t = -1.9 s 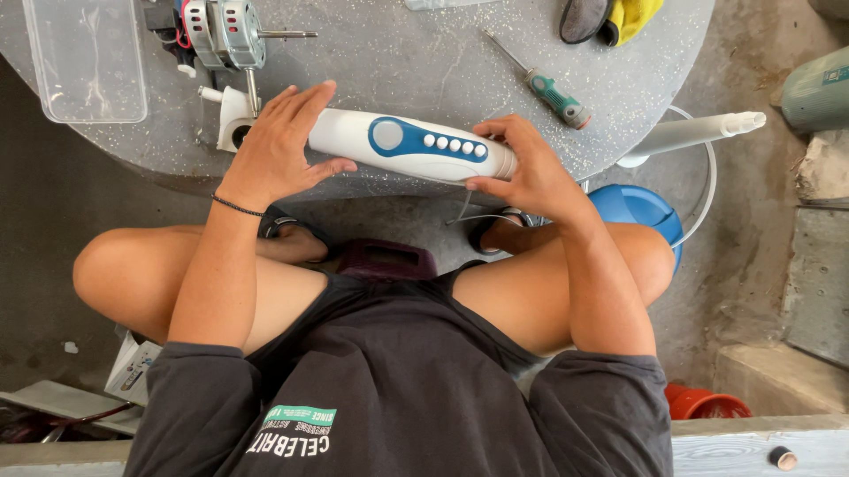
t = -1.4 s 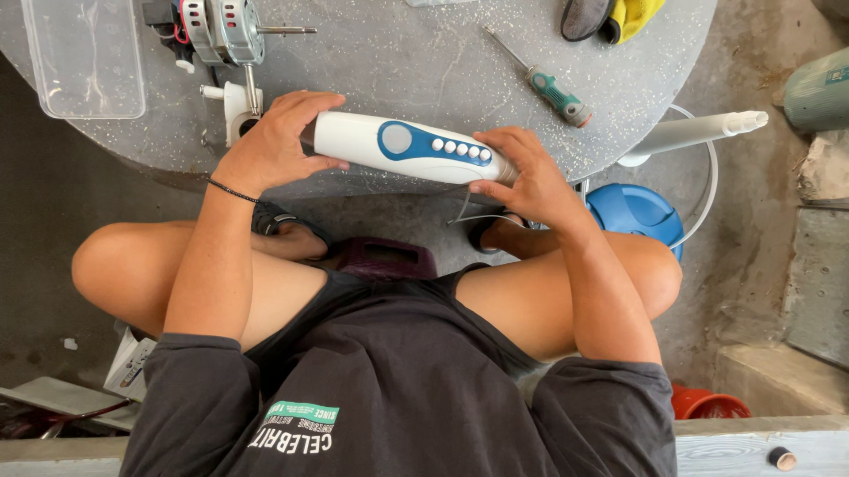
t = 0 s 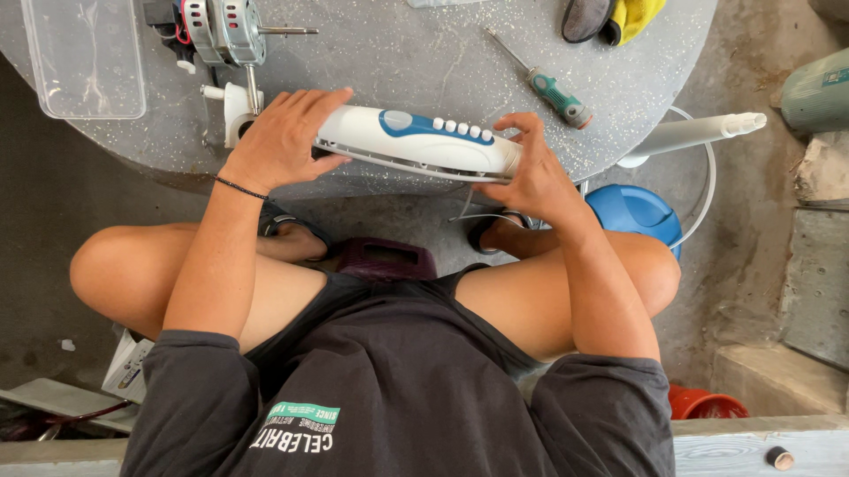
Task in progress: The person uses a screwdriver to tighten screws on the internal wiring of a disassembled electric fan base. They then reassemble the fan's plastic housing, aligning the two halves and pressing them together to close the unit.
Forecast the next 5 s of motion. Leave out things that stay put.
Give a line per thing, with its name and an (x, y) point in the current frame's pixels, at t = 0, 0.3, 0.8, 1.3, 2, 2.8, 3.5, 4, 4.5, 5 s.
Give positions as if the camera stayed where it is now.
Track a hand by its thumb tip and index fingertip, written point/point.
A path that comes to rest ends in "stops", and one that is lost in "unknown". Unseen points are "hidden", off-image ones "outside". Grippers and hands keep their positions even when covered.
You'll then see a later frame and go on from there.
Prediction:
white fan control housing with blue button panel: (409, 142) (412, 134) (408, 135) (406, 130) (407, 126) (401, 136) (395, 138) stops
left hand: (346, 160)/(347, 91) (345, 170)/(339, 106) (354, 166)/(348, 102) (355, 166)/(339, 104) (356, 162)/(338, 97) (346, 158)/(320, 107) (320, 154)/(318, 112) (315, 149)/(311, 108) (332, 160)/(328, 102) (370, 163)/(369, 105)
right hand: (476, 186)/(501, 120) (488, 155)/(503, 112) (495, 122)/(495, 116) (496, 165)/(505, 94) (491, 159)/(497, 107) (476, 177)/(479, 117) (478, 174)/(473, 119) (474, 159)/(471, 117) (451, 165)/(454, 115) (442, 168)/(439, 124)

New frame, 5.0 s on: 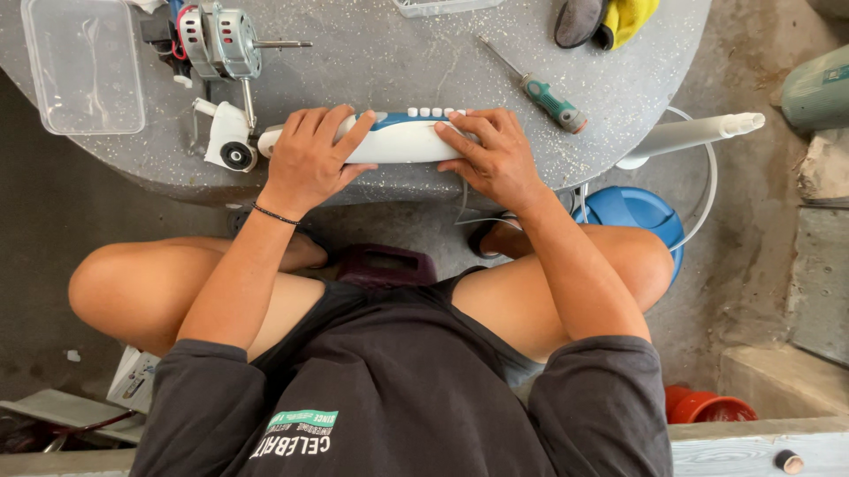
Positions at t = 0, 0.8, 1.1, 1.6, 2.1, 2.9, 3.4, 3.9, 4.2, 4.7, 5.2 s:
white fan control housing with blue button panel: (390, 138) (406, 136) (406, 137) (409, 146) (401, 137) (395, 134) (402, 133) (434, 142) (442, 144) (433, 143) (426, 141)
left hand: (371, 169)/(366, 111) (380, 164)/(365, 109) (376, 166)/(351, 105) (364, 130)/(338, 91) (348, 113)/(327, 81) (444, 192)/(440, 122) (465, 176)/(452, 122) (443, 197)/(468, 121) (442, 192)/(475, 124) (432, 192)/(451, 126) (433, 193)/(447, 118)
right hand: (442, 171)/(437, 127) (480, 168)/(499, 113) (477, 167)/(508, 111) (458, 202)/(518, 143) (462, 201)/(499, 144) (472, 185)/(461, 129) (479, 190)/(469, 117) (460, 195)/(478, 115) (463, 193)/(481, 115) (462, 207)/(486, 117) (455, 183)/(471, 119)

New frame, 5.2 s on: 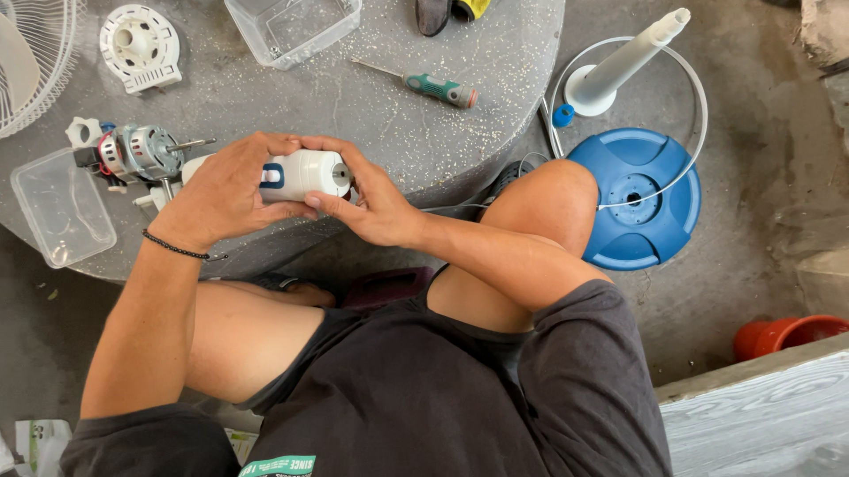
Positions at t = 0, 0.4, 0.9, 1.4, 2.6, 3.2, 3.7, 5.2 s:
white fan control housing with blue button panel: (272, 176) (266, 176) (259, 175) (260, 175) (310, 155) (307, 158) (317, 158) (310, 177)
left hand: (311, 216)/(284, 150) (315, 198)/(275, 148) (311, 188)/(270, 145) (315, 189)/(268, 147) (268, 195)/(237, 155) (271, 201)/(237, 169) (269, 206)/(240, 168) (314, 213)/(280, 160)
right hand: (312, 201)/(309, 143) (291, 220)/(298, 140) (279, 206)/(297, 146) (270, 213)/(297, 145) (397, 100)/(391, 128) (389, 95)/(390, 123) (399, 108)/(402, 94) (396, 104)/(390, 125)

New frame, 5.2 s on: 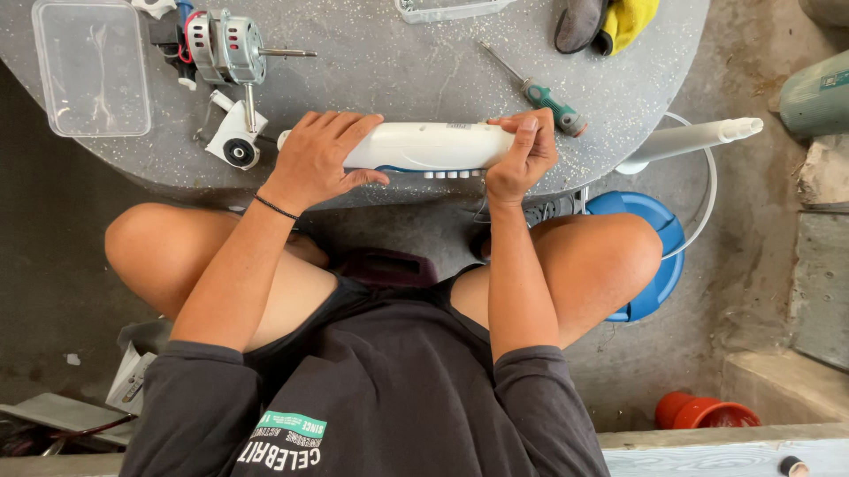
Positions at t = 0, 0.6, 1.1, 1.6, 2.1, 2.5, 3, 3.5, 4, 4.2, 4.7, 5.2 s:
left hand: (390, 185)/(376, 115) (385, 174)/(370, 111) (392, 182)/(378, 109) (390, 170)/(379, 111) (383, 154)/(383, 112) (389, 180)/(391, 110) (368, 171)/(368, 105) (369, 174)/(378, 110) (395, 180)/(390, 114) (378, 181)/(373, 112) (363, 177)/(360, 119) (363, 174)/(360, 117)
right hand: (533, 118)/(508, 131) (489, 129)/(516, 103) (460, 177)/(492, 119) (463, 174)/(501, 142) (466, 177)/(496, 178) (465, 175)/(504, 172) (477, 177)/(512, 141) (472, 177)/(493, 139) (469, 181)/(492, 144) (478, 176)/(501, 137) (484, 153)/(516, 114) (475, 155)/(515, 112)

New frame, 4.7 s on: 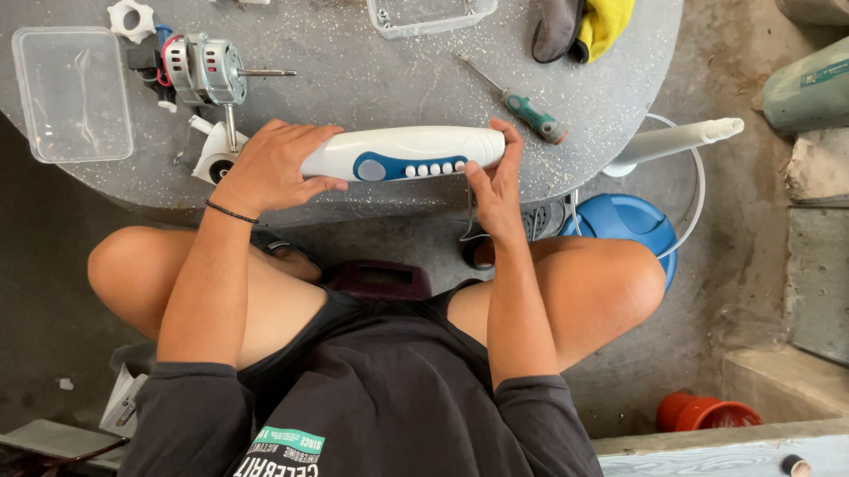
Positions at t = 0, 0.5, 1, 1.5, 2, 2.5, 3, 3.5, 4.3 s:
right hand: (465, 161)/(496, 121) (457, 164)/(495, 119) (423, 171)/(505, 112) (458, 157)/(504, 111) (454, 153)/(497, 114) (454, 171)/(501, 111) (442, 177)/(496, 116) (451, 176)/(496, 119) (442, 172)/(493, 124)

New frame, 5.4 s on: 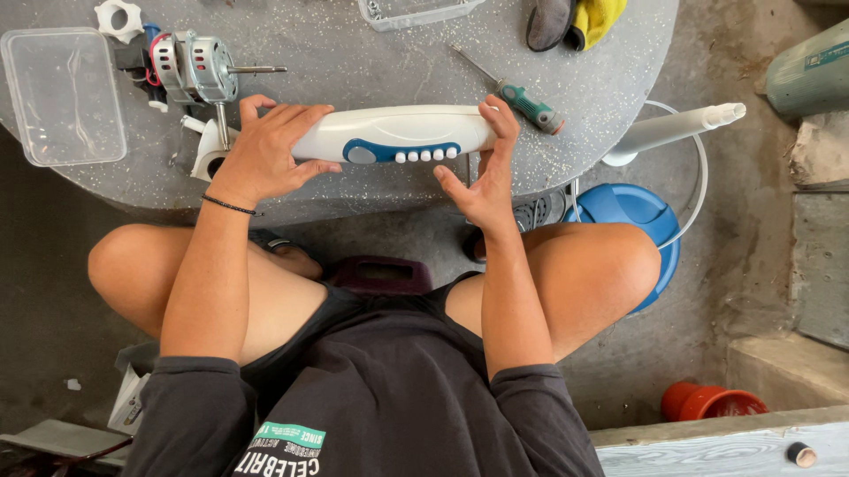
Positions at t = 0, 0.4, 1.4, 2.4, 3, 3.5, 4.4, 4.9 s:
right hand: (439, 169)/(485, 109) (436, 160)/(481, 114) (436, 157)/(476, 118) (446, 154)/(474, 121) (436, 159)/(472, 125) (448, 153)/(471, 125) (423, 168)/(475, 122) (447, 156)/(473, 118)

